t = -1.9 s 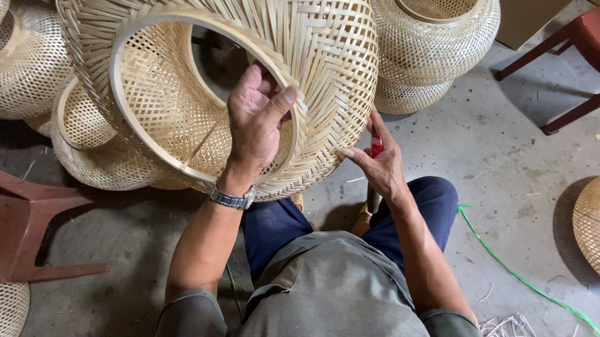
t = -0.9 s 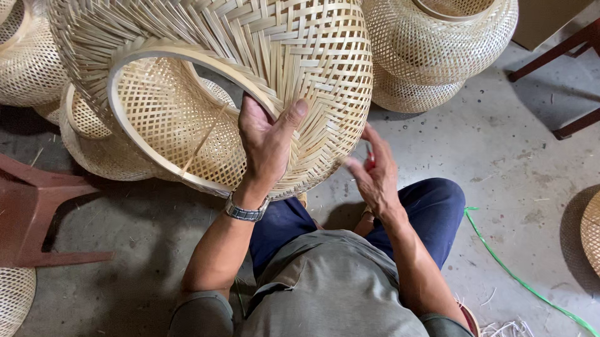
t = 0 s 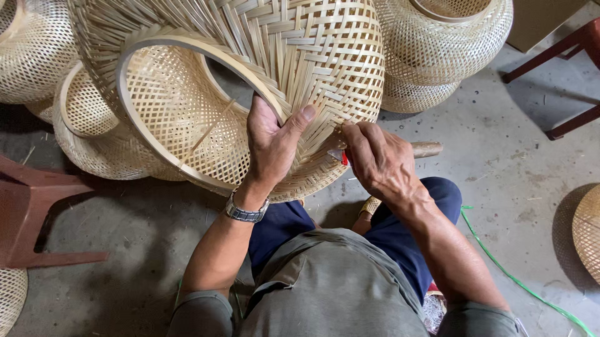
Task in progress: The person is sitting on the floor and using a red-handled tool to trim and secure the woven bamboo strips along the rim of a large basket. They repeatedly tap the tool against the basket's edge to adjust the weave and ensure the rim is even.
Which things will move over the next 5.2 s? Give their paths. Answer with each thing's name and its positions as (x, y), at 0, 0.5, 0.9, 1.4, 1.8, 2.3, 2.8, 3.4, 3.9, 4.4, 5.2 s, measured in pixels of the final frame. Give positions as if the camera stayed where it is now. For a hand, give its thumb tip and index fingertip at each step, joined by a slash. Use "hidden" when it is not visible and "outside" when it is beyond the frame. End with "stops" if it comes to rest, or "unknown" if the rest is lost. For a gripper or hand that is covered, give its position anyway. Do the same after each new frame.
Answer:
large woven bamboo basket: (227, 70) (230, 70) (233, 65) (255, 66) (283, 76) (295, 75) (267, 63) (268, 81) (268, 83) (226, 53) (202, 72)
knife with red-taped handle: (382, 153) (377, 152) (366, 153) (410, 131) (424, 153) (430, 159) (418, 155) (404, 162) (405, 155) (394, 160) (385, 160)
left hand: (310, 109)/(293, 83) (317, 115)/(300, 87) (317, 115)/(302, 87) (267, 62)/(283, 64) (340, 124)/(337, 108) (290, 34)/(286, 28) (272, 31)/(262, 28) (263, 41)/(260, 35) (268, 43)/(260, 37) (283, 55)/(269, 36) (271, 64)/(257, 47)
right hand: (349, 141)/(346, 122) (347, 139)/(347, 116) (350, 142)/(356, 118) (368, 136)/(403, 77) (421, 128)/(428, 85) (407, 139)/(431, 92) (388, 124)/(407, 111) (364, 140)/(383, 116) (370, 138)/(386, 117) (370, 134)/(378, 117) (376, 119)/(379, 106)

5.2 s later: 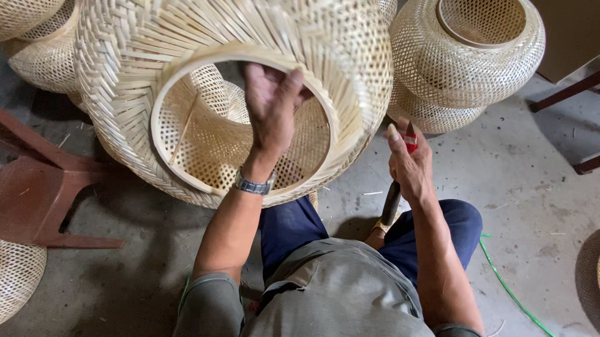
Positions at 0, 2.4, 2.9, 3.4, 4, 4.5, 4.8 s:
large woven bamboo basket: (232, 77) hidden hidden (217, 108) (238, 95) (249, 95) (251, 98)
knife with red-taped handle: (399, 174) (384, 201) (383, 200) (384, 205) (390, 171) (378, 158) (381, 152)
right hand: (393, 133)/(397, 122) (385, 169)/(375, 166) (385, 169)/(375, 165) (386, 174)/(368, 167) (368, 159)/(361, 146) (358, 145)/(353, 131) (364, 148)/(359, 135)

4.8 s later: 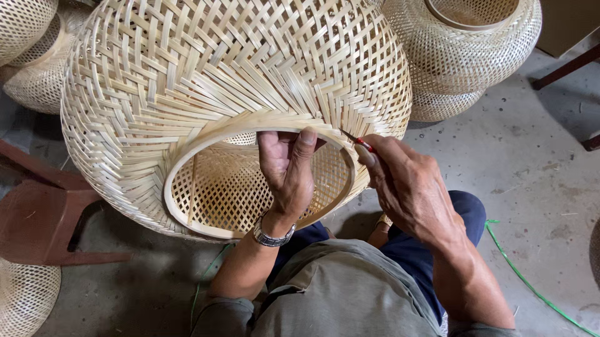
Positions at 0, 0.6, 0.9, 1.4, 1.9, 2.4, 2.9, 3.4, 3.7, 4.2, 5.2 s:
large woven bamboo basket: (236, 109) (249, 99) (250, 100) (251, 99) (252, 100) (257, 99) (261, 96) (228, 92) (245, 100) (244, 107) (234, 108)
knife with red-taped handle: (384, 161) (384, 158) (390, 153) (394, 150) (393, 152) (401, 170) (439, 166) (405, 161) (401, 174) (419, 217) (419, 213)
left hand: (307, 133)/(294, 111) (313, 134)/(303, 111) (316, 134)/(311, 112) (326, 138)/(320, 114) (328, 140)/(324, 119) (328, 141)/(325, 117) (332, 145)/(330, 128) (341, 147)/(321, 99) (340, 159)/(317, 108) (348, 164)/(332, 126) (344, 161)/(328, 125)
right hand: (365, 158)/(359, 143) (361, 157)/(360, 141) (365, 149)/(370, 140) (370, 143)/(376, 144) (368, 145)/(382, 150) (365, 152)/(377, 153) (374, 141)/(390, 140) (371, 146)/(371, 149) (366, 153)/(374, 173) (370, 167)/(380, 191) (364, 192)/(383, 193)

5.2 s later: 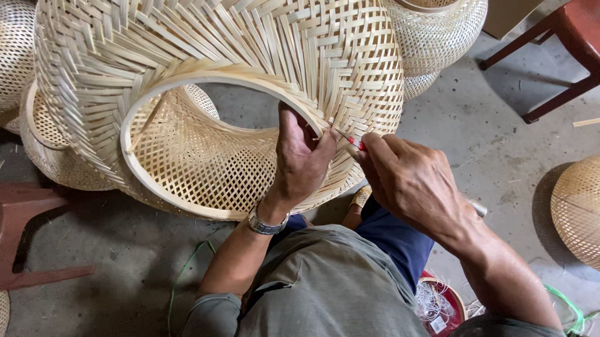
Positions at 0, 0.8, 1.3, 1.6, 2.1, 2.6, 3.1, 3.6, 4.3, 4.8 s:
large woven bamboo basket: (220, 86) (216, 89) (218, 90) (220, 89) (230, 83) (241, 85) (237, 84) (236, 85) (240, 89) (249, 90)
knife with red-taped handle: (408, 170) (392, 173) (378, 158) (385, 143) (387, 146) (414, 166) (395, 162) (378, 175) (398, 179) (417, 174)
left hand: (333, 133)/(315, 98) (335, 133)/(317, 106) (339, 128)/(319, 104) (340, 127)/(320, 102) (338, 130)/(321, 104) (336, 121)/(320, 110) (324, 115)/(309, 111) (304, 117)/(308, 115) (312, 138)/(304, 112) (317, 143)/(307, 113)
right hand: (356, 157)/(374, 156) (350, 154)/(364, 145) (352, 143)/(361, 141) (362, 131)/(366, 140) (357, 127)/(378, 143) (358, 129)/(372, 139) (362, 163)/(360, 131) (335, 169)/(331, 129) (333, 178)/(327, 130) (341, 176)/(327, 133)

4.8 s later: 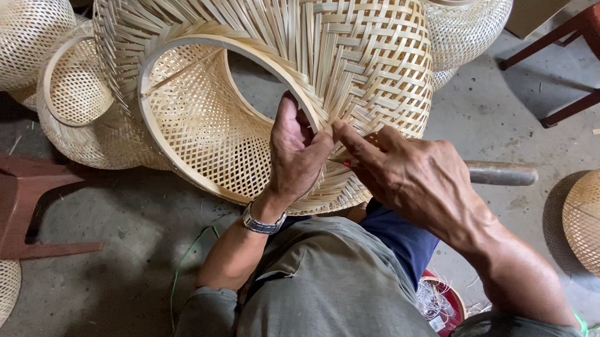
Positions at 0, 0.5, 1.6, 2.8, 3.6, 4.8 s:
large woven bamboo basket: (262, 75) (260, 73) (259, 72) (260, 75) (263, 76) (292, 71)
knife with red-taped handle: (431, 169) (392, 172) (391, 174) (385, 172) (381, 185) (380, 183)
left hand: (329, 133)/(321, 102) (329, 125)/(319, 103) (350, 131)/(338, 113) (352, 141)/(344, 121) (348, 141)/(339, 110) (349, 136)/(359, 94)
right hand: (352, 169)/(340, 123) (360, 178)/(357, 134) (369, 166)/(379, 166) (364, 163)/(379, 168) (358, 167)/(357, 133) (363, 178)/(357, 133)

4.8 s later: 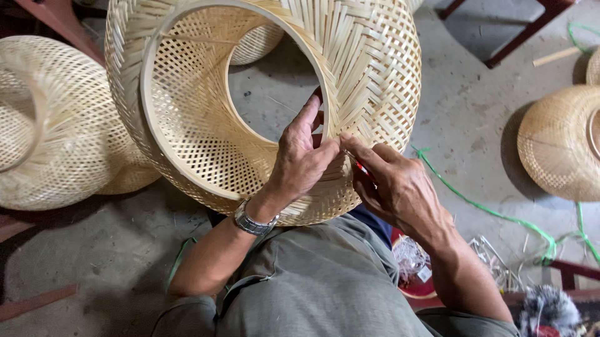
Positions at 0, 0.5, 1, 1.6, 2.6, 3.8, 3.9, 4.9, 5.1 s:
large woven bamboo basket: (262, 80) (276, 75) (271, 74) (267, 75) (266, 77) (273, 78) (274, 79) (307, 75) (311, 77)
knife with red-taped handle: (377, 183) (393, 183) (399, 175) (429, 170) (421, 168) (428, 164) (430, 168) (457, 177) (465, 168)
left hand: (336, 138)/(338, 92) (333, 132)/(343, 89) (325, 135)/(330, 85) (326, 136)/(329, 93) (326, 137)/(330, 94) (333, 139)/(338, 98) (335, 140)/(340, 102) (357, 142)/(368, 96) (361, 142)/(370, 95)
right hand: (358, 179)/(344, 136) (368, 174)/(360, 139) (365, 180)/(353, 134) (362, 177)/(375, 138) (368, 172)/(352, 131) (357, 159)/(347, 134) (358, 162)/(348, 137) (384, 157)/(373, 137) (386, 151)/(374, 138)

